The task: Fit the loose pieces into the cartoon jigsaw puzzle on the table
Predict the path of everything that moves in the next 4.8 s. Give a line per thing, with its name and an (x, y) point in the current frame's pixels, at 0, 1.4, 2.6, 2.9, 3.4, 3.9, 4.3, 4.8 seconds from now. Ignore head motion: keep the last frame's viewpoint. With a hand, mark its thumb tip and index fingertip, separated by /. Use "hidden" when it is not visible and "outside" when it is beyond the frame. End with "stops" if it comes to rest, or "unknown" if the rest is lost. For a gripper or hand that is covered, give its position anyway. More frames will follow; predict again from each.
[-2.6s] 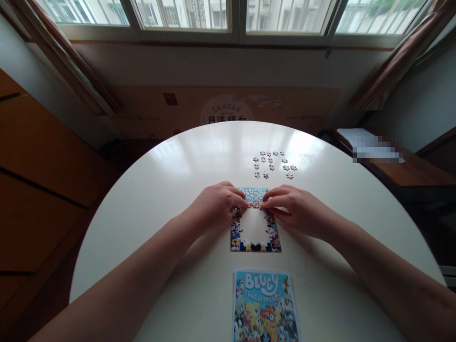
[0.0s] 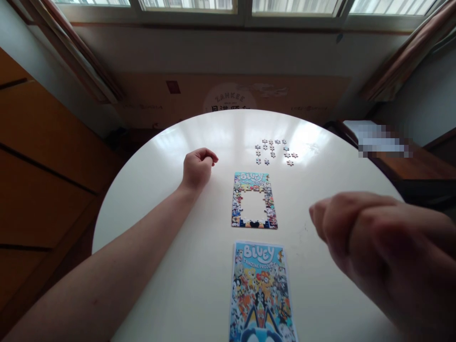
right hand: (369, 204)/(363, 260) (312, 150)/(318, 171) (277, 166)/(284, 188) (265, 174)/(281, 191) (308, 142)/(299, 147) (299, 156)/(291, 154) (301, 158)/(291, 154) (297, 163)/(293, 157)

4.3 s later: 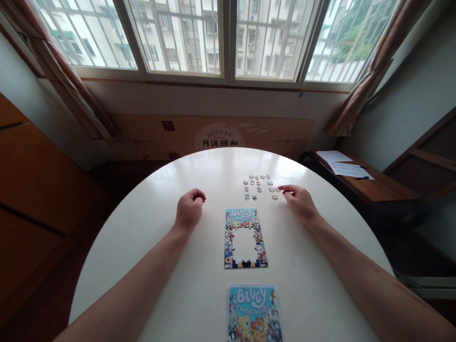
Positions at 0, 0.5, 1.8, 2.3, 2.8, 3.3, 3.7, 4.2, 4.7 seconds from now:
small orange-toned jigsaw piece: (274, 198) (274, 198) (280, 202) (279, 210) (255, 223) (246, 219) (248, 223) (244, 223) (242, 228)
left hand: (200, 204)/(204, 201) (203, 205)/(208, 201) (204, 205)/(208, 201) (203, 204)/(208, 202) (247, 223)/(252, 223) (247, 218)/(246, 221) (250, 226)/(247, 229) (249, 220)/(243, 224) (232, 222)/(241, 226)
right hand: (285, 194)/(277, 190) (283, 198)/(279, 192) (282, 201)/(281, 200) (280, 210)/(279, 209) (262, 229)/(252, 204) (254, 227)/(251, 212) (252, 224)/(255, 216) (251, 226)/(246, 223) (250, 234)/(245, 236)

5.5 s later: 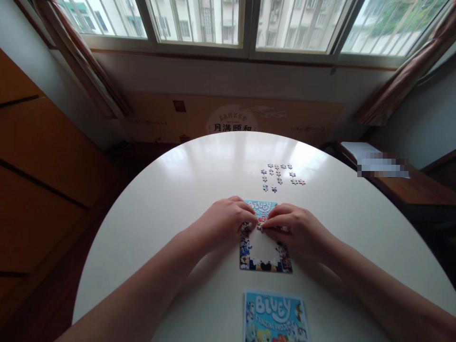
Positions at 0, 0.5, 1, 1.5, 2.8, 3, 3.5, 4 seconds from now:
left hand: (246, 224)/(259, 230) (246, 221)/(264, 229) (242, 220)/(263, 228) (241, 220)/(263, 228) (244, 221)/(264, 226) (247, 223)/(264, 226) (244, 220)/(264, 224) (242, 213)/(260, 219)
right hand: (266, 229)/(261, 231) (270, 229)/(263, 230) (273, 229)/(267, 231) (271, 227)/(265, 229) (271, 225)/(265, 227) (271, 224)/(267, 228) stops

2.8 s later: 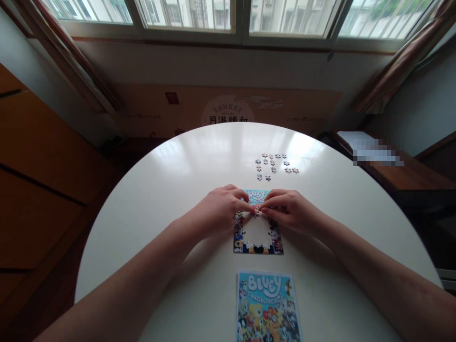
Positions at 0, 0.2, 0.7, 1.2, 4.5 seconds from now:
left hand: (237, 210)/(257, 214) (240, 212)/(257, 214) (237, 209)/(257, 212) (234, 202)/(252, 207) (211, 180)/(218, 178)

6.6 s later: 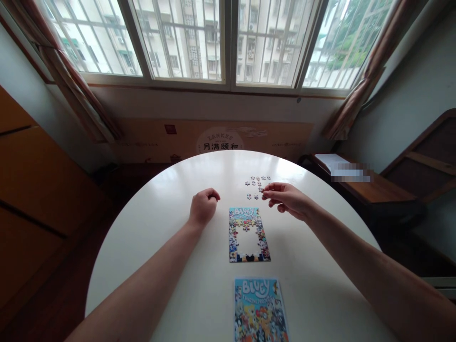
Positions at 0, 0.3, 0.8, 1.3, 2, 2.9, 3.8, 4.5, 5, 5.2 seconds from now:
small multicolored jigsaw piece: (262, 190) (263, 171) (250, 171) (254, 208) (255, 219) (251, 225) stops
left hand: (213, 200)/(219, 201) (213, 201)/(220, 201) (213, 201)/(220, 202) (222, 203)/(231, 206) (250, 220)/(252, 224) (245, 226)/(248, 228) (244, 226)/(248, 228) (239, 223)/(254, 229) stops
right hand: (262, 194)/(266, 192) (262, 174)/(266, 172) (250, 173)/(249, 168) (253, 210)/(250, 209) (258, 214)/(256, 215) (257, 228)/(254, 231) (258, 229)/(254, 232) (274, 215)/(263, 221) (273, 220)/(260, 225) (271, 224)/(257, 230)

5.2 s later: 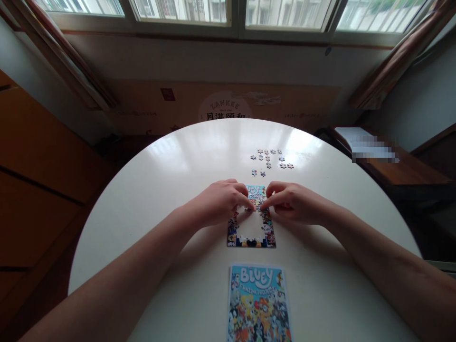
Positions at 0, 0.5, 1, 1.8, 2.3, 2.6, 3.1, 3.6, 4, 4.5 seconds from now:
left hand: (236, 203)/(256, 212) (234, 203)/(254, 211) (238, 203)/(256, 212) (238, 202)/(256, 212) (234, 202)/(251, 213) (219, 182)/(234, 189) (209, 173)/(210, 173) (205, 173)/(207, 170) (202, 168)/(205, 168) (196, 152)/(205, 169)
right hand: (276, 207)/(259, 213) (274, 206)/(259, 213) (275, 206)/(262, 212) (273, 207)/(263, 212) (276, 204)/(263, 210) (278, 192)/(267, 195) (281, 186)/(270, 187) (282, 184)/(271, 185) (283, 180)/(274, 181) (286, 176)/(278, 176)

